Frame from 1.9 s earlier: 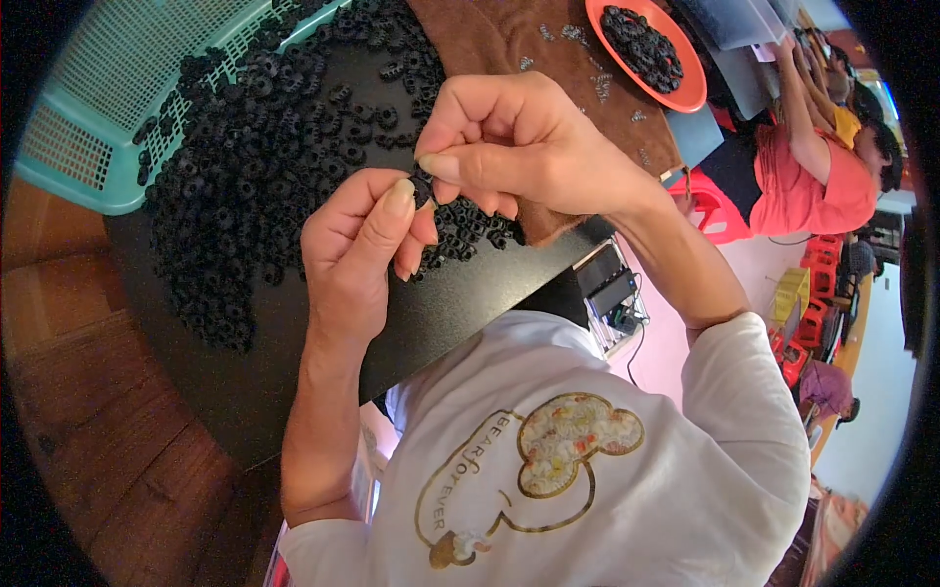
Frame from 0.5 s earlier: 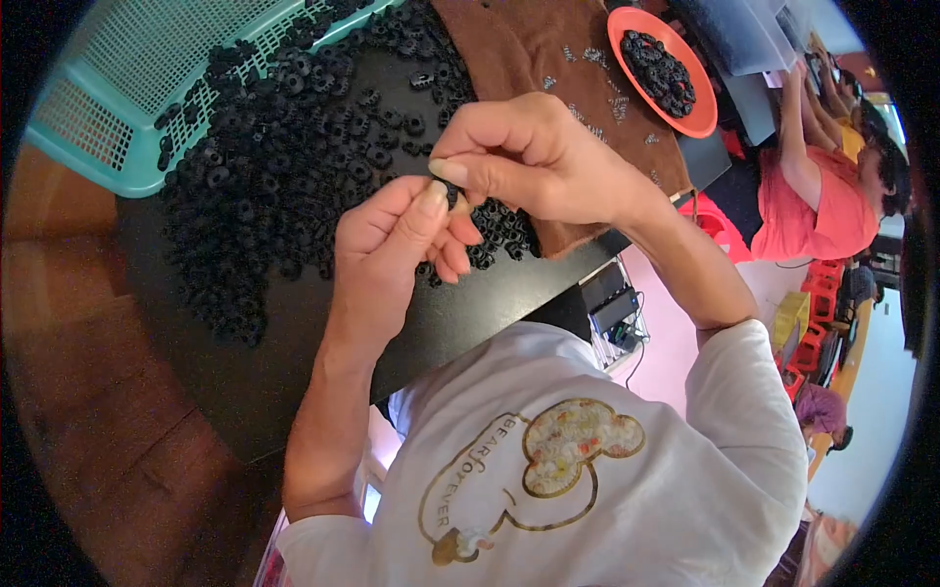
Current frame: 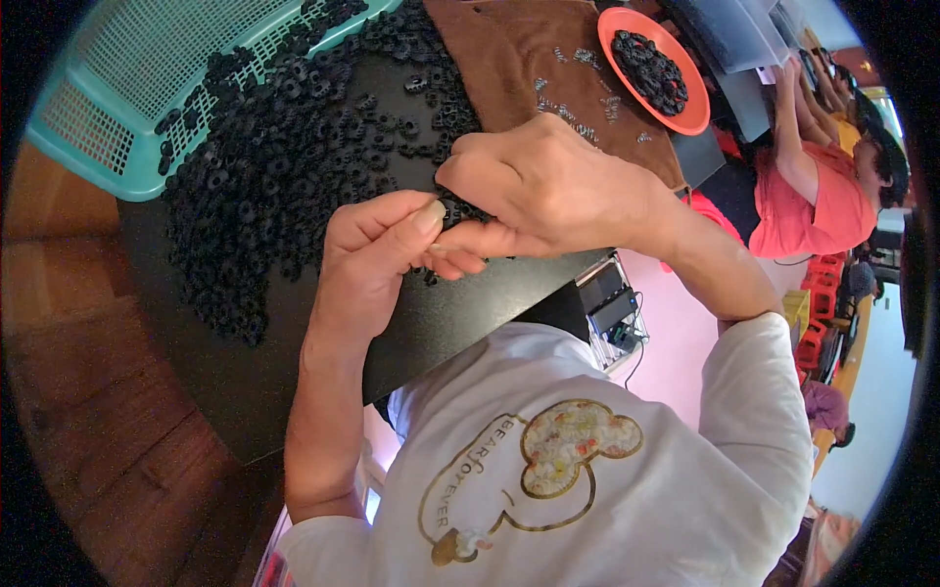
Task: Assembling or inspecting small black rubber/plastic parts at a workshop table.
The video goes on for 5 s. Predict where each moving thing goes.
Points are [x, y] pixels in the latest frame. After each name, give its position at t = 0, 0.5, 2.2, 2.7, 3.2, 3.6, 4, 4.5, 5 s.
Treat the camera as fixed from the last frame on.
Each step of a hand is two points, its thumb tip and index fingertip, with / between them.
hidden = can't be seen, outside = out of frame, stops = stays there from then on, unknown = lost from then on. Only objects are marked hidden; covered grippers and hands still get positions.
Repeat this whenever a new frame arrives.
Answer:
round black plastic part: hidden hidden hidden hidden hidden [389, 156] [391, 171] [385, 179] [380, 189]
left hand: [432, 205]/[466, 223] [421, 200]/[457, 212] [357, 180]/[399, 182] [353, 170]/[391, 175] [342, 166]/[381, 168] [349, 165]/[400, 169] [353, 168]/[394, 181] [347, 166]/[402, 170] [352, 174]/[391, 184]
right hand: [461, 245]/[498, 195] [455, 246]/[484, 187] [661, 80]/[658, 60] [424, 90]/[411, 71] [420, 99]/[389, 67] [402, 174]/[369, 100] [412, 191]/[379, 119] [422, 190]/[408, 152] [525, 138]/[522, 126]

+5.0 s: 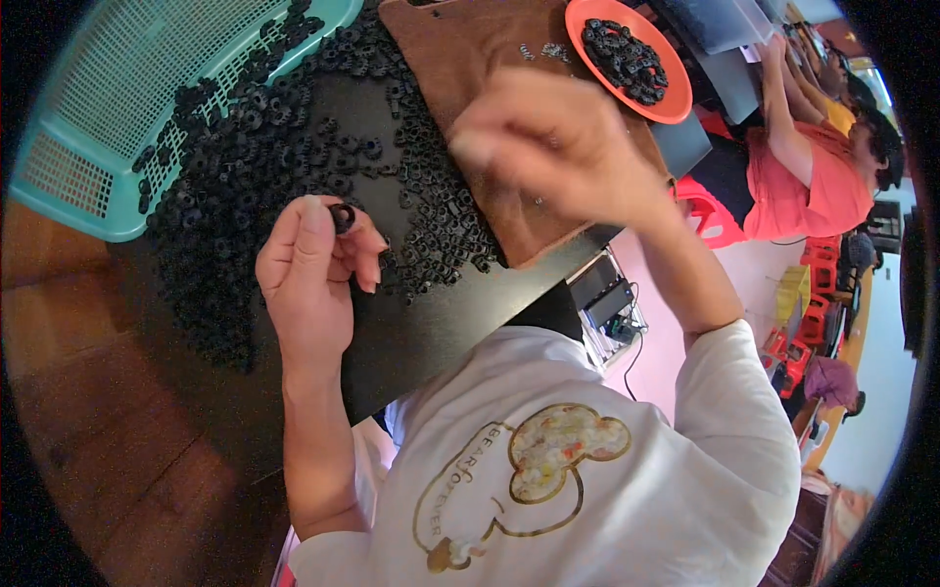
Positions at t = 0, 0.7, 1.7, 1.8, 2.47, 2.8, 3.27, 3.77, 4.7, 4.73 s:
round black plastic part: [341, 219] [335, 212] [327, 206] [327, 205] [314, 198] [271, 203] [269, 203] [288, 201] [326, 202] [327, 201]
small metal spring: hidden hidden [324, 198] [320, 198] [314, 197] [272, 198] [271, 199] [291, 198] [329, 197] [330, 197]
left hand: [311, 207]/[352, 212] [302, 200]/[343, 209] [294, 194]/[339, 213] [292, 192]/[336, 208] [281, 190]/[329, 201] [242, 202]/[284, 209] [242, 202]/[280, 208] [261, 198]/[300, 207] [291, 193]/[340, 215] [292, 193]/[341, 215]
right hand: [480, 154]/[479, 139] [562, 151]/[552, 135] [341, 193]/[342, 185] [338, 197]/[342, 185] [331, 214]/[329, 192] [388, 123]/[388, 111] [390, 125]/[390, 113] [403, 168]/[408, 155] [353, 192]/[361, 182] [354, 192]/[362, 183]

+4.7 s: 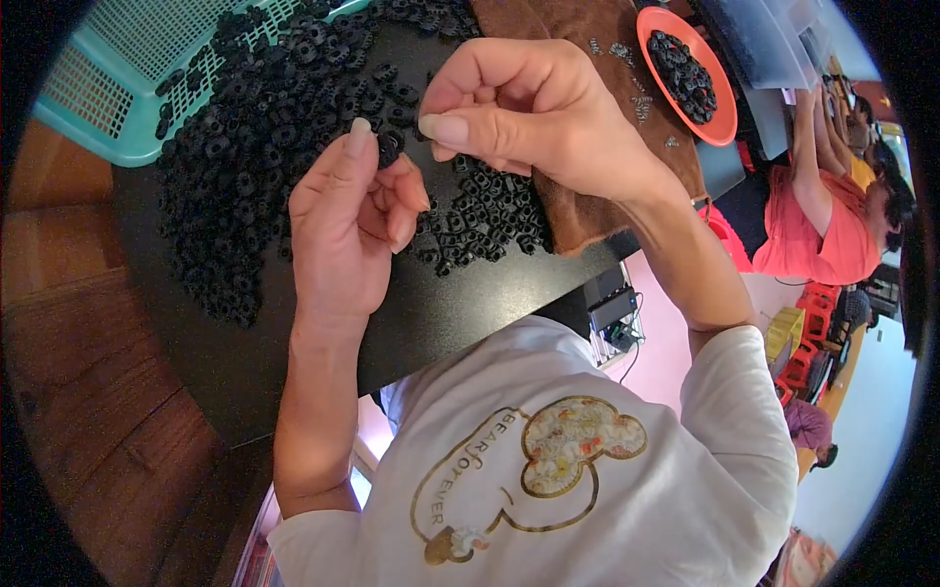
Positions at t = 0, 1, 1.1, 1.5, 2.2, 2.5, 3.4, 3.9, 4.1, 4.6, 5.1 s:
round black plastic part: [388, 148] [409, 157] [409, 155] [416, 154] [425, 160] [421, 160] [443, 163] [438, 151] [445, 169] [496, 144] [542, 124]
small black plastic insert: [421, 129] [423, 148] [422, 147] [428, 146] [433, 156] [429, 157] [445, 153] [436, 138] hidden hidden hidden
left hand: [349, 132]/[401, 166] [380, 133]/[418, 169] [383, 136]/[412, 167] [389, 136]/[417, 171] [404, 142]/[427, 175] unknown
right hand: [437, 140]/[442, 134] [438, 153]/[446, 149] [438, 152]/[450, 150] [446, 150]/[458, 150] [450, 161]/[461, 161] [446, 162]/[457, 165] [463, 156]/[463, 153] [453, 139]/[458, 144] [457, 171]/[465, 149] [458, 224]/[491, 180] [544, 154]/[563, 105]

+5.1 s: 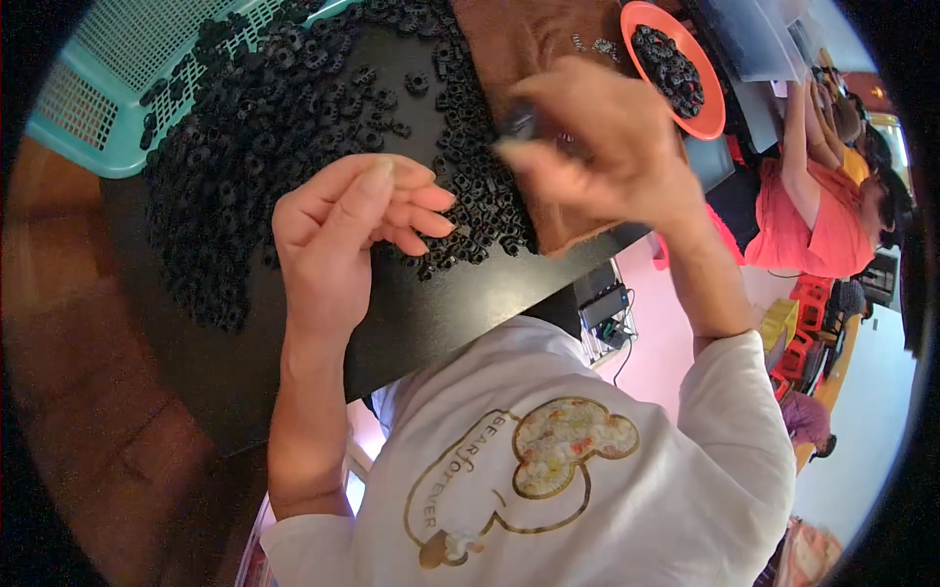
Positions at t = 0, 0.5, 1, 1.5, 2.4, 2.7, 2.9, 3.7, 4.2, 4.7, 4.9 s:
round black plastic part: [519, 123] [691, 76] hidden hidden hidden hidden hidden hidden hidden hidden hidden
round black plastic part: [417, 84] [417, 84] [417, 84] [413, 79] [383, 184] [384, 181] [361, 180] [360, 153] [397, 161] [397, 168] [401, 168]
small metal spring: hidden hidden hidden hidden hidden hidden hidden hidden hidden [440, 143] [410, 152]
left hand: [378, 168]/[421, 171] [294, 152]/[347, 153] [287, 146]/[334, 146] [305, 141]/[350, 142] [331, 151]/[405, 165] [334, 150]/[404, 175] [318, 145]/[386, 141] [341, 156]/[379, 129] [379, 165]/[402, 141] stops
right hand: [522, 153]/[540, 103] [692, 86]/[696, 73] [468, 66]/[456, 47] [427, 94]/[417, 70] [396, 209]/[383, 162] [398, 197]/[397, 158] [398, 206]/[409, 173] [583, 140]/[580, 117] [592, 148]/[579, 123] [462, 134]/[459, 128] [421, 145]/[422, 141]

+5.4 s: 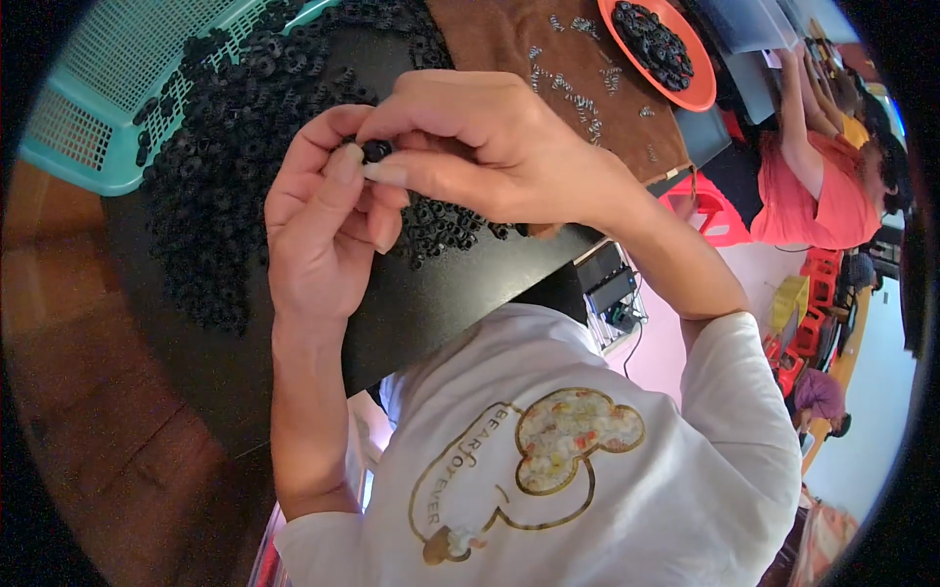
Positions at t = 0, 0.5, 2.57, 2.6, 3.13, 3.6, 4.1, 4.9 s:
round black plastic part: [374, 151] [300, 139] [333, 139] [334, 139] [348, 141] [364, 139] [385, 148] [405, 163]
small metal spring: [378, 148] [304, 133] [338, 134] [339, 133] [355, 135] [367, 132] hidden hidden
small black plastic insert: hidden hidden [386, 99] [387, 98] [369, 106] [372, 118] [392, 134] [410, 152]
left hand: [339, 146]/[368, 115] [270, 139]/[319, 137] [301, 134]/[352, 145] [303, 135]/[354, 147] [312, 136]/[362, 155] [332, 141]/[378, 145] [358, 148]/[394, 155] [386, 158]/[411, 175]
right hand: [395, 165]/[377, 129] [389, 142]/[378, 120] [392, 119]/[387, 109] [394, 117]/[390, 108] [379, 124]/[382, 115] [388, 110]/[391, 114] [412, 125]/[415, 133] [430, 153]/[432, 162]

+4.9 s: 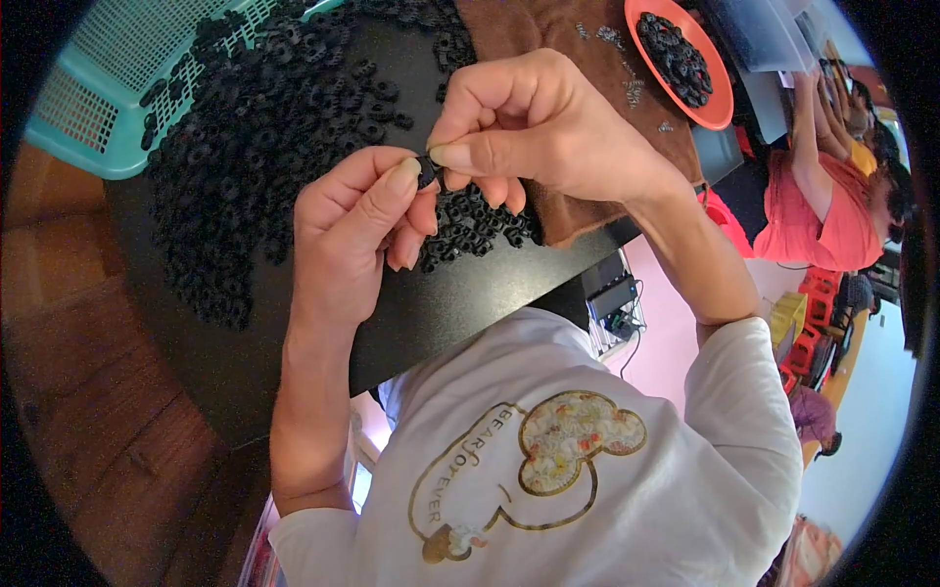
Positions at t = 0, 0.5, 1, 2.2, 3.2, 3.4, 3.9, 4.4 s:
round black plastic part: [426, 170] [420, 158] [435, 174] [452, 174] hidden hidden hidden hidden
round black plastic part: hidden hidden hidden hidden hidden hidden [392, 89] [368, 138]
left hand: [406, 163]/[430, 181] [401, 159]/[429, 169] [414, 172]/[447, 190] [429, 182]/[460, 182] [242, 143]/[286, 122] [240, 145]/[284, 124] [300, 133]/[338, 123] [332, 140]/[369, 128]
right hand: [453, 163]/[455, 172] [443, 147]/[449, 159] [442, 216]/[490, 163] [465, 212]/[499, 172] [422, 119]/[418, 102] [406, 96]/[393, 86] [412, 110]/[401, 79] [399, 161]/[370, 123]

